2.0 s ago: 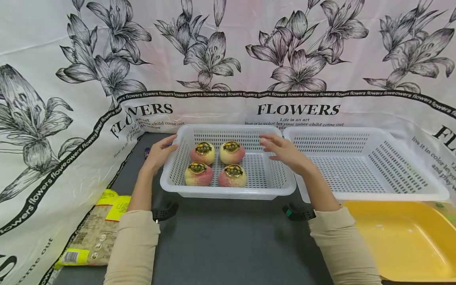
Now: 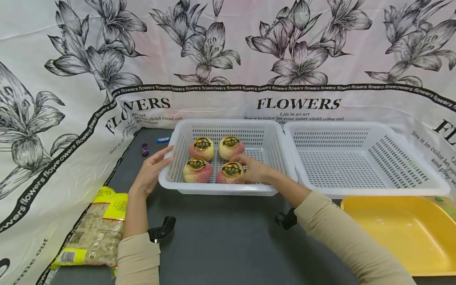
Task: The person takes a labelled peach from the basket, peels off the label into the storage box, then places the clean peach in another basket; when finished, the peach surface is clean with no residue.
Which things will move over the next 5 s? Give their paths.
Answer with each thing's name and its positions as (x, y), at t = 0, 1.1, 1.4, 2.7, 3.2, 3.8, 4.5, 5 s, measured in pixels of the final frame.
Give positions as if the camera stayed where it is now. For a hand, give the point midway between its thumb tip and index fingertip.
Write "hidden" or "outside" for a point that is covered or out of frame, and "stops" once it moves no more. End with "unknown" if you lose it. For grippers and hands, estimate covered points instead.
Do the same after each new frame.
pink and yellow peach: (231, 174) (240, 177) (251, 200) (262, 217) (261, 218) (262, 219) (264, 223) (265, 223)
black and gold label: (232, 169) (250, 173) (263, 196) (267, 214) (265, 215) (265, 215) (270, 221) (271, 221)
left hand: (177, 151) (177, 152) (175, 152) (273, 213) (266, 215) (265, 216) (268, 221) (269, 222)
right hand: (235, 172) (249, 175) (260, 197) (266, 214) (266, 215) (276, 196) (280, 210) (279, 214)

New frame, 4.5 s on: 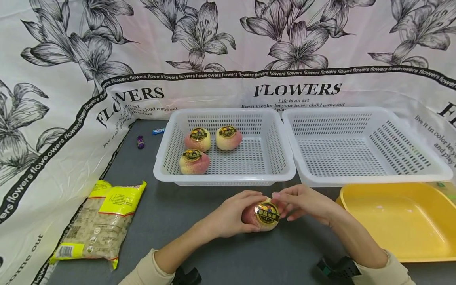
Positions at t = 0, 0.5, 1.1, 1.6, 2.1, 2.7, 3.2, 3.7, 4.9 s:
black and gold label: (267, 213) (268, 213) (292, 202) (354, 204) (362, 214) stops
left hand: (266, 213) (267, 213) (266, 212) (266, 212) (266, 212) (265, 211) (265, 211) (265, 211) (213, 159)
right hand: (278, 201) (277, 205) (303, 197) (362, 199) (366, 210) (360, 207) (361, 195) (315, 200) (263, 204)

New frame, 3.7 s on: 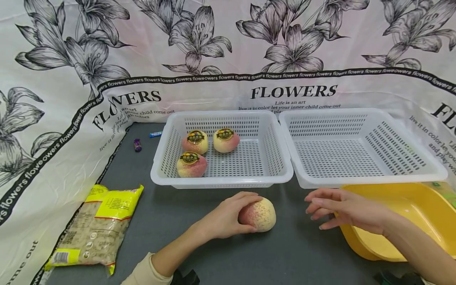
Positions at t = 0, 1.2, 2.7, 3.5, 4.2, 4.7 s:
pink and yellow peach: (259, 215) (257, 214) (316, 134) (310, 144) stops
left hand: (263, 213) (210, 161) (167, 164) stops
right hand: (313, 201) (261, 206) (321, 128) (314, 134) (330, 129) (313, 119)

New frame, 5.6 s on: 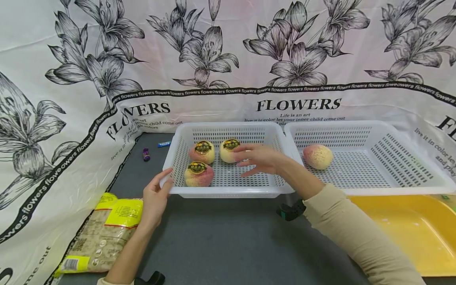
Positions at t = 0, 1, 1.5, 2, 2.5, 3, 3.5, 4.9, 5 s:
pink and yellow peach: (199, 175) (198, 175) (199, 168) (220, 159) (249, 195) (260, 225) (263, 229) stops
black and gold label: (197, 168) (196, 168) (197, 160) (224, 150) (256, 186) (265, 217) (266, 222) (268, 224) (269, 227)
left hand: (176, 172) (177, 173) (177, 172) (177, 172) (177, 173) (177, 172) (175, 166) (268, 227) (269, 230)
right hand: (236, 153) (196, 171) (199, 162) (222, 153) (251, 189) (261, 218) (263, 223) (280, 204) (282, 202)

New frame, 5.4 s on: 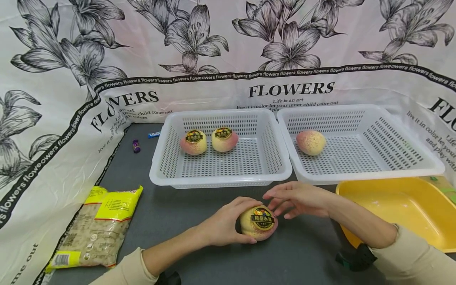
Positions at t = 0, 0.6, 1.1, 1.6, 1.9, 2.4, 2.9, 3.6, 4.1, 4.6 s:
black and gold label: (262, 219) (263, 221) (262, 218) (263, 218) (264, 218) (265, 217) (277, 205) (351, 197) (369, 231) (368, 230)
right hand: (271, 196) (269, 203) (268, 206) (268, 208) (269, 207) (270, 207) (284, 196) (360, 192) (371, 221) (368, 224)

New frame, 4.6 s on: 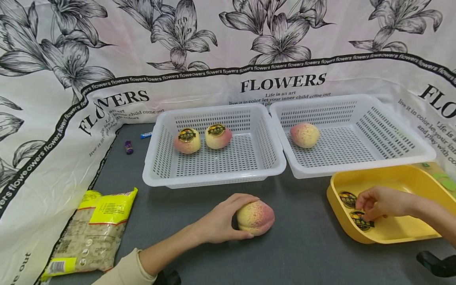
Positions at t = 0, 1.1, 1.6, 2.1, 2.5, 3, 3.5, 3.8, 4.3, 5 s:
pink and yellow peach: (255, 218) (256, 218) (256, 219) (255, 218) (256, 218) (255, 218) (256, 218) (256, 218) (257, 210) (304, 144)
left hand: (259, 217) (259, 218) (259, 217) (259, 217) (250, 202) (157, 143) (159, 159) stops
right hand: (362, 214) (350, 190) (290, 189) (260, 202) (258, 207) (258, 207) (259, 206) (259, 207) (262, 198) (313, 137)

